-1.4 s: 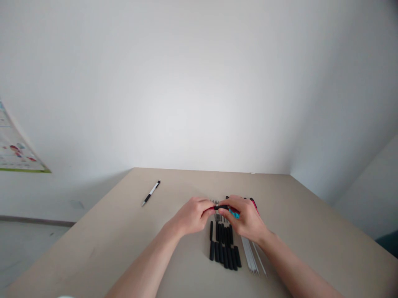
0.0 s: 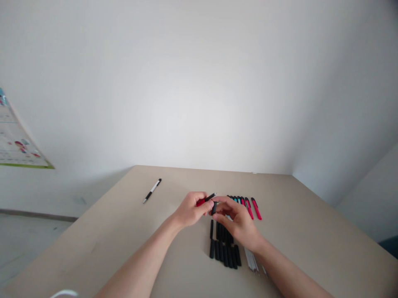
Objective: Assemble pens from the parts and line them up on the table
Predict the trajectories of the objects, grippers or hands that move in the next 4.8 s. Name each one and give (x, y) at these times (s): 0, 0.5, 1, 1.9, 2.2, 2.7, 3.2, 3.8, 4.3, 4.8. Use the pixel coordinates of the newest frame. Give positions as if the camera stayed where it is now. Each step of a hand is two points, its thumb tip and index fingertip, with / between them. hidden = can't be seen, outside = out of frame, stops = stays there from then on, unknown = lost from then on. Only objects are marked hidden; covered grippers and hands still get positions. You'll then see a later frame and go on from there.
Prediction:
red pen barrel: (200, 202) (192, 192) (192, 191) (213, 208) (210, 209) (209, 208) hidden hidden hidden hidden
black rubber grip sleeve: (215, 209) (205, 239) (206, 242) (208, 248) stops
thin black pen tube: (210, 197) (197, 184) (198, 184) (219, 209) (218, 210) (217, 208) (217, 206) (221, 201) (219, 204) (238, 218)
white ink refill: hidden hidden hidden hidden hidden hidden hidden (207, 198) (211, 194) (216, 208)
left hand: (215, 203)/(208, 212) (203, 188)/(200, 199) (203, 189)/(200, 198) (211, 206)/(214, 216) (215, 210)/(216, 214) (216, 210)/(217, 211) (213, 206)/(217, 213) (204, 199)/(205, 205) (209, 198)/(205, 209) (212, 211)/(209, 224)
right hand: (214, 215)/(212, 201) (208, 249)/(203, 234) (209, 261)/(208, 246) (222, 207)/(224, 218) (221, 204)/(225, 219) (222, 204)/(221, 211) (223, 206)/(219, 206) (227, 202)/(223, 202) (224, 201)/(222, 205) (239, 222)/(237, 225)

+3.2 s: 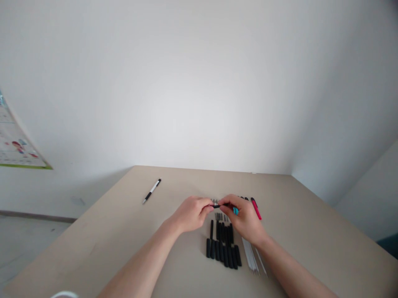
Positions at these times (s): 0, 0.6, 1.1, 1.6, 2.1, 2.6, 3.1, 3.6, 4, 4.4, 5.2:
thin black pen tube: (217, 206) (221, 201) (219, 204) (238, 218) (236, 232) stops
white ink refill: hidden (207, 198) (210, 194) (216, 208) (218, 210) (218, 211) (218, 208) (216, 206) (217, 207) (219, 210) (229, 210)
left hand: (213, 206)/(216, 213) (204, 199)/(205, 205) (209, 198)/(205, 209) (212, 211)/(208, 224) (213, 213)/(209, 228) (214, 214)/(211, 228) (213, 211)/(210, 223) (212, 208)/(212, 218) (213, 210)/(213, 220) (217, 212)/(213, 223) (214, 206)/(220, 203)
right hand: (223, 206)/(219, 206) (226, 202)/(223, 202) (223, 201)/(222, 204) (239, 222)/(237, 225) (243, 240)/(234, 238) (244, 235)/(238, 239) (224, 207)/(225, 213) (229, 212)/(224, 214) (227, 213)/(222, 214) (222, 213)/(219, 211) (236, 217)/(242, 229)

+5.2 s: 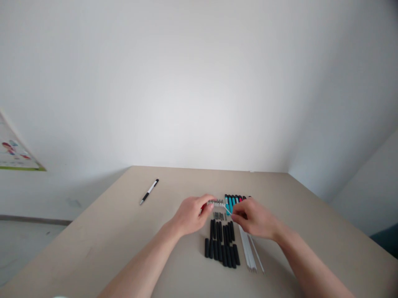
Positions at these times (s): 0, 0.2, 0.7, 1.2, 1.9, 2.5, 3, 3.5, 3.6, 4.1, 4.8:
red pen barrel: hidden hidden hidden (209, 203) (221, 198) (230, 189) (263, 191) (260, 211) (260, 211) (257, 209) hidden
white ink refill: (227, 209) (264, 237) (254, 243) (253, 248) stops
white pen barrel with black clip: (152, 186) (152, 186) (152, 186) (152, 186) (152, 186) (152, 186) (152, 186) (152, 186) (152, 186) (154, 183) (220, 205)
left hand: (213, 206)/(218, 202) (207, 202)/(217, 202) (203, 195)/(209, 191) (205, 189)/(205, 189) (212, 201)/(215, 205) (205, 193)/(204, 198) (208, 203)/(211, 204) (207, 205)/(210, 200) (208, 203)/(210, 199) (154, 193)/(152, 191) (212, 203)/(217, 201)
right hand: (235, 216)/(240, 228) (264, 232)/(269, 245) (254, 236)/(260, 247) (215, 213)/(219, 227) (232, 191)/(230, 196) (243, 184)/(240, 192) (269, 179)/(265, 179) (256, 196)/(255, 198) (256, 196)/(255, 197) (255, 195)/(254, 195) (227, 197)/(226, 204)

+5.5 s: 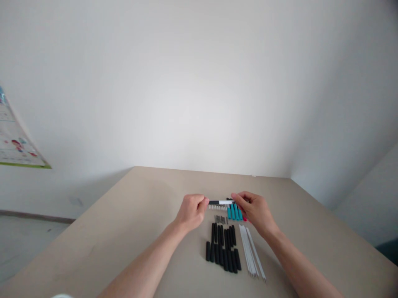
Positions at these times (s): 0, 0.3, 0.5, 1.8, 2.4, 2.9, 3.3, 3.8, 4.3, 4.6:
white pen barrel with black clip: (227, 202) (227, 201) (227, 201) (240, 192) (228, 200) (226, 205) stops
black pen grip section: (213, 203) (214, 200) (213, 199) (220, 187) (213, 199) (210, 204) (211, 204) (211, 207) (211, 211) (211, 214)
left hand: (207, 198)/(203, 212) (207, 196)/(206, 210) (207, 194)/(207, 209) (200, 200)/(206, 197) (214, 202)/(216, 198) (215, 206)/(215, 203) (214, 205)/(213, 208) (212, 207)/(212, 220) (216, 206)/(213, 222) (218, 208)/(217, 220)
right hand: (231, 194)/(233, 203) (232, 195)/(231, 205) (230, 198)/(229, 205) (237, 193)/(235, 193) (230, 200)/(228, 204) (229, 205)/(226, 208) (228, 206)/(224, 206) (229, 207)/(222, 207) (227, 204)/(225, 204) (226, 204)/(226, 202)

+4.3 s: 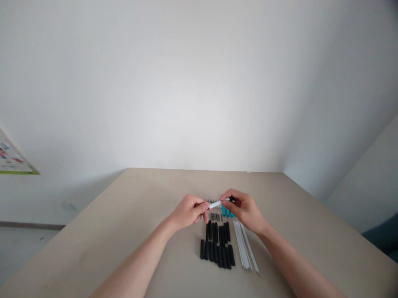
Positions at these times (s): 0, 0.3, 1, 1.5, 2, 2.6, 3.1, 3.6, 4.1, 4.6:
white pen barrel with black clip: (218, 203) (219, 204) (223, 200) (233, 193) (221, 201) (226, 197) (235, 203) (261, 211) (260, 214) hidden
black pen grip section: (206, 210) (206, 213) (204, 217) hidden hidden (187, 203) (190, 201) (195, 203) (193, 198) hidden
white ink refill: hidden hidden hidden (208, 201) (210, 205) (191, 190) (195, 196) (201, 199) (200, 192) (224, 197)
left hand: (211, 204)/(209, 220) (213, 206)/(212, 218) (213, 210)/(215, 217) (209, 202)/(204, 212) (217, 209)/(215, 218) (197, 201)/(199, 197) (199, 204)/(200, 204) (200, 207)/(203, 206) (203, 197)/(203, 202) (212, 204)/(215, 213)
right hand: (221, 201)/(220, 201) (221, 201)/(221, 199) (227, 197)/(228, 187) (236, 191)/(239, 181) (225, 196)/(227, 186) (230, 191)/(231, 185) (233, 188)/(230, 187) (256, 195)/(254, 198) (249, 189)/(247, 192) (237, 188)/(237, 198)

